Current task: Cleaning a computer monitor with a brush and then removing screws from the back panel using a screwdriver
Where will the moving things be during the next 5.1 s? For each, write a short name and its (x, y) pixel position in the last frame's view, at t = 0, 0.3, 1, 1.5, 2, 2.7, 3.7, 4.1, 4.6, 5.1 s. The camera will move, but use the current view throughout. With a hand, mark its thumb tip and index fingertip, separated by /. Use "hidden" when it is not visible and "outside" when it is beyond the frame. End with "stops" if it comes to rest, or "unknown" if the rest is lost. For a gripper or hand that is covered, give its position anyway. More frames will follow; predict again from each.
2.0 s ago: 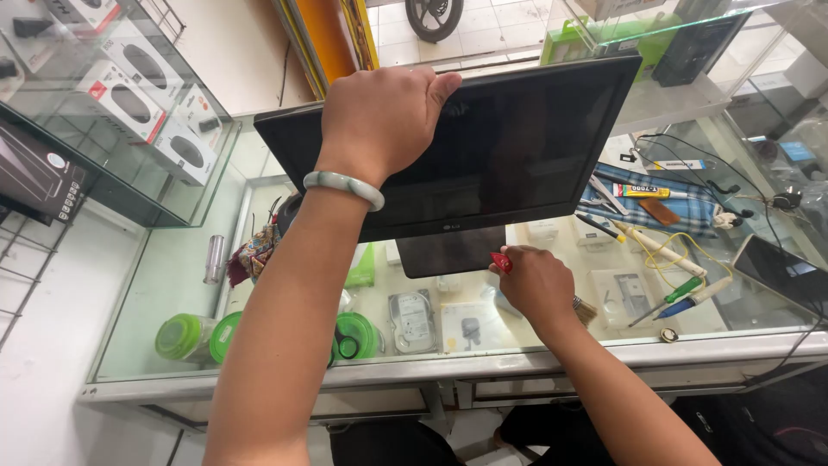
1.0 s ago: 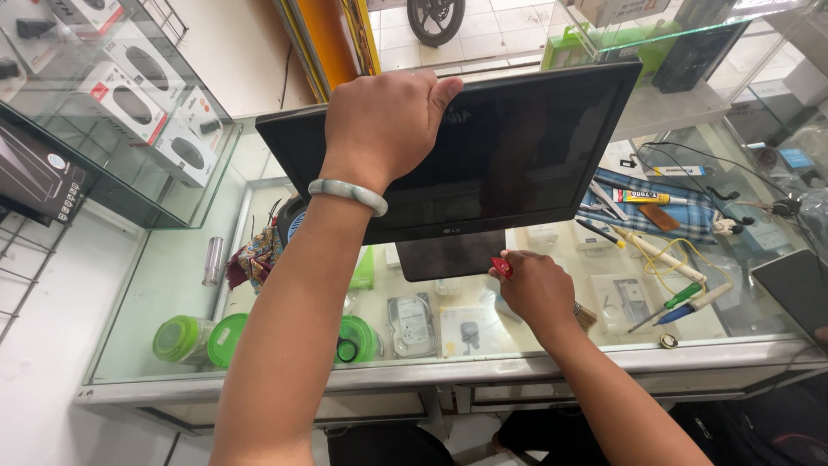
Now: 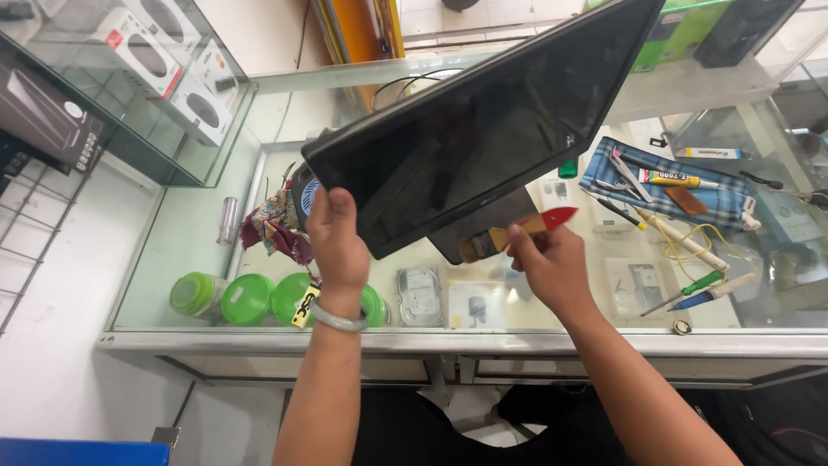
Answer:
black LG monitor with stand: (476, 140) (474, 135) (437, 175) (417, 160) (462, 130) (453, 128) (444, 126) (445, 126) (439, 129) (452, 127)
wooden paintbrush with red-tipped handle: (515, 233) (494, 226) (490, 251) (517, 238) (485, 225) (570, 170) (496, 207) (534, 179) (573, 177) (472, 243)
left hand: (333, 192)/(346, 164) (332, 213)/(342, 185) (294, 249)/(296, 235) (297, 265)/(310, 241) (332, 215)/(347, 181) (353, 168)/(355, 142) (333, 216)/(344, 117) (346, 223)/(353, 121) (340, 227)/(344, 117) (343, 205)/(366, 128)
right hand: (517, 229)/(512, 234) (492, 221)/(495, 235) (488, 249)/(486, 252) (526, 232)/(515, 234) (488, 215)/(486, 224) (573, 164)/(573, 164) (505, 202)/(499, 200) (536, 172)/(533, 182) (576, 196)/(579, 174) (478, 257)/(467, 247)

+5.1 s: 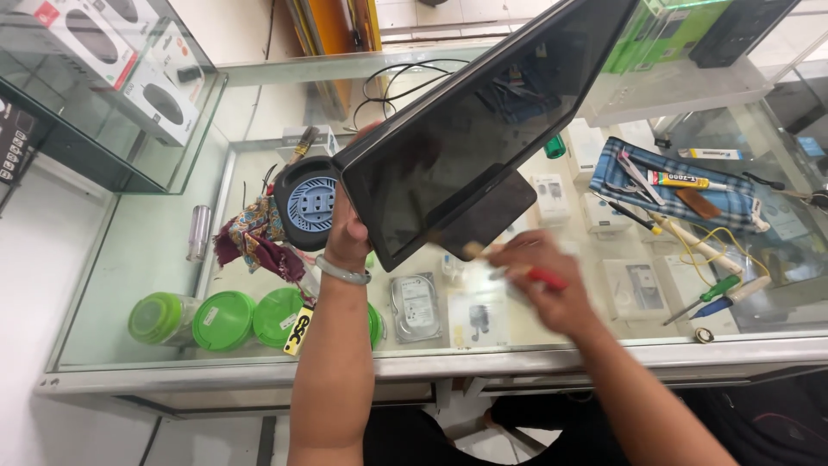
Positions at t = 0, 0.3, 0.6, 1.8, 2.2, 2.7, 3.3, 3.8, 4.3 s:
black LG monitor with stand: (479, 129) (481, 132) (476, 130) (487, 128) (483, 120) (471, 129) (475, 127) (476, 116) (477, 108)
wooden paintbrush with red-tipped handle: (498, 260) (560, 235) (543, 212) (609, 158) (614, 156) (483, 247) (574, 164) (556, 190) (634, 223)
left hand: (354, 221)/(373, 129) (365, 228)/(376, 147) (393, 238)/(399, 175) (323, 236)/(374, 120) (346, 260)/(377, 149) (372, 287)/(379, 217) (410, 228)/(401, 149) (360, 198)/(349, 151) (319, 143)/(331, 124)
right hand: (507, 275)/(492, 264) (568, 246)/(559, 239) (554, 220)/(548, 231) (616, 168)/(616, 154) (618, 166)/(620, 150) (501, 255)/(482, 245) (601, 180)/(586, 168) (571, 205)/(552, 187) (657, 221)/(641, 211)

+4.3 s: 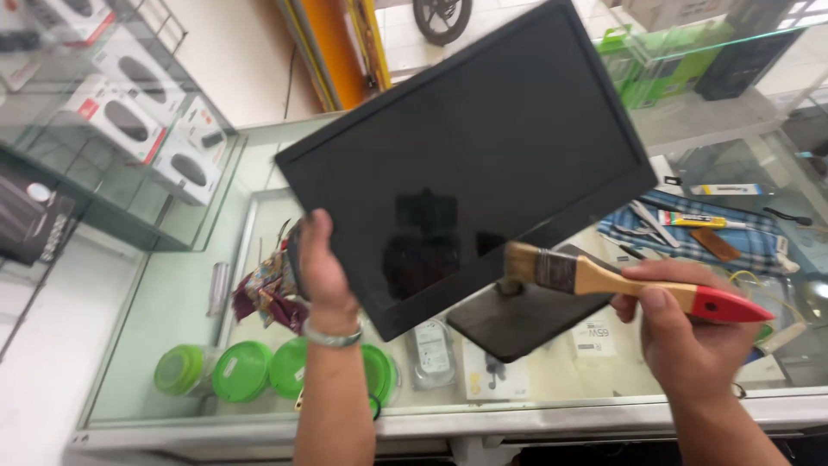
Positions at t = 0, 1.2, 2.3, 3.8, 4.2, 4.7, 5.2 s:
black LG monitor with stand: (468, 171) (481, 199) (487, 200) (491, 204) (499, 203) stops
wooden paintbrush with red-tipped handle: (627, 286) (475, 242) (648, 184) (483, 151) (407, 161) (396, 130) (390, 129)
left hand: (320, 213)/(332, 193) (350, 211)/(367, 190) (344, 215)/(381, 195) (347, 214)/(392, 195) (349, 217)/(392, 197) (352, 216)/(389, 208) (355, 216)/(393, 210)
right hand: (650, 286)/(635, 273) (475, 230)/(475, 234) (648, 175)/(647, 173) (479, 139)/(476, 150) (396, 145)/(405, 169) (388, 112)/(393, 126) (382, 113)/(389, 120)

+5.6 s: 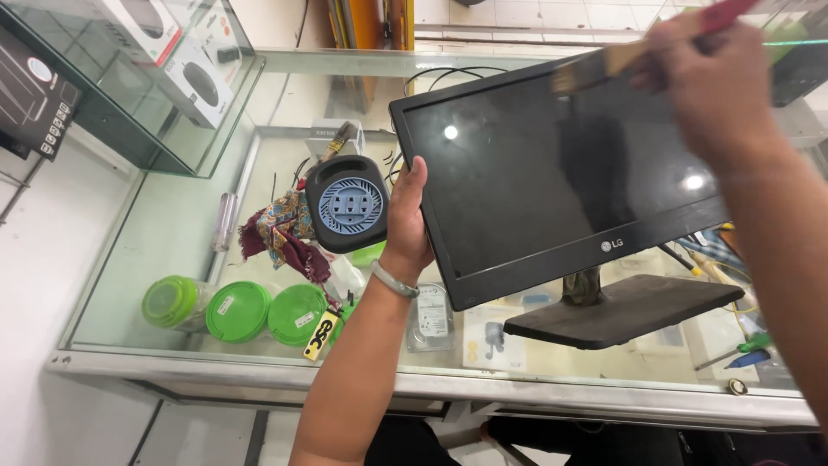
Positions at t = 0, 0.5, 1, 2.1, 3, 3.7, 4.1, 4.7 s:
black LG monitor with stand: (569, 175) (570, 180) (559, 174) (567, 187) (557, 190) stops
wooden paintbrush with red-tipped handle: (647, 49) (688, 50) (580, 81) (757, 60) (682, 88) outside (824, 132) (778, 207)
left hand: (417, 160)/(437, 150) (417, 164)/(439, 152) (413, 161)/(441, 149) (417, 166)/(441, 143) (412, 169)/(453, 158) (416, 171)/(444, 155) stops
right hand: (652, 29)/(650, 52) (698, 26)/(690, 49) (578, 61)/(576, 83) (735, 50)/(753, 63) (692, 64)/(675, 88) outside outside/(817, 126) (787, 193)/(781, 198)

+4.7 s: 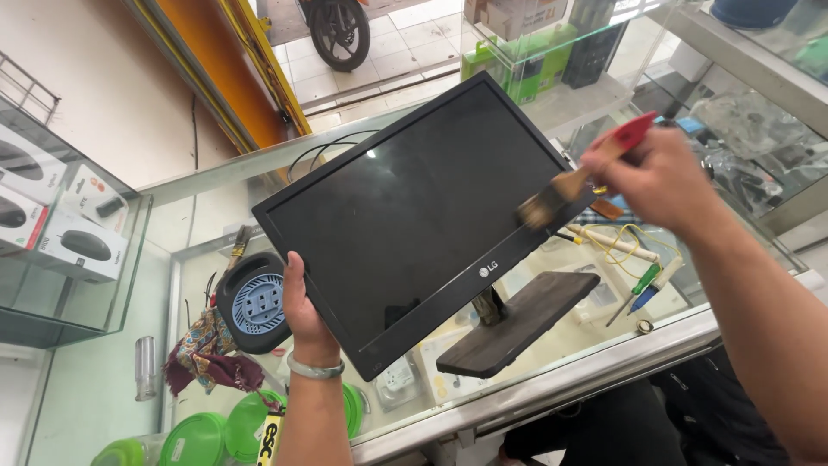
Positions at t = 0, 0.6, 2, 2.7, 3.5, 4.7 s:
wooden paintbrush with red-tipped handle: (585, 173) (608, 177) (615, 132) (450, 21) (482, 69) (504, 48)
left hand: (290, 255)/(317, 226) (290, 252)/(323, 224) (293, 248)/(321, 226) (299, 251)/(322, 232) (298, 250)/(327, 229) (310, 250)/(326, 226)
right hand: (584, 162)/(585, 166) (607, 162)/(605, 169) (611, 115)/(613, 120) (451, 14)/(470, 29) (470, 79)/(480, 84) (503, 60)/(510, 66)

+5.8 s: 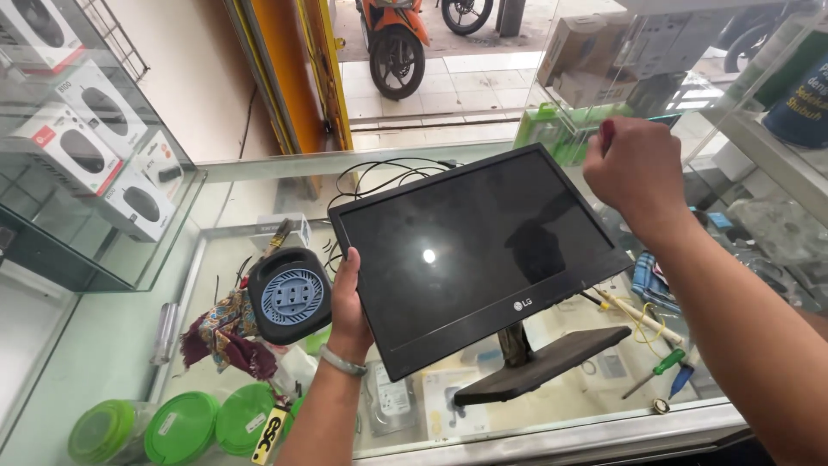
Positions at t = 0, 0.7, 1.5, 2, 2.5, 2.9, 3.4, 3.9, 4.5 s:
wooden paintbrush with red-tipped handle: (605, 135) (450, 206) (587, 171) (642, 207) (445, 301) (444, 312) (581, 263) (659, 225) (399, 389)
left hand: (353, 253)/(371, 234) (352, 256)/(373, 238) (354, 254)/(377, 247) (349, 253)/(378, 242) (351, 252)/(371, 235) (360, 252)/(388, 236) (354, 253)/(384, 235) (348, 251)/(387, 242) (347, 251)/(390, 244)
right hand: (591, 140)/(609, 155) (447, 191)/(452, 208) (580, 174)/(580, 171) (629, 200)/(632, 205) (434, 306)/(447, 315) (438, 315)/(440, 322) (584, 261)/(572, 255) (658, 229)/(664, 234) (384, 392)/(399, 394)

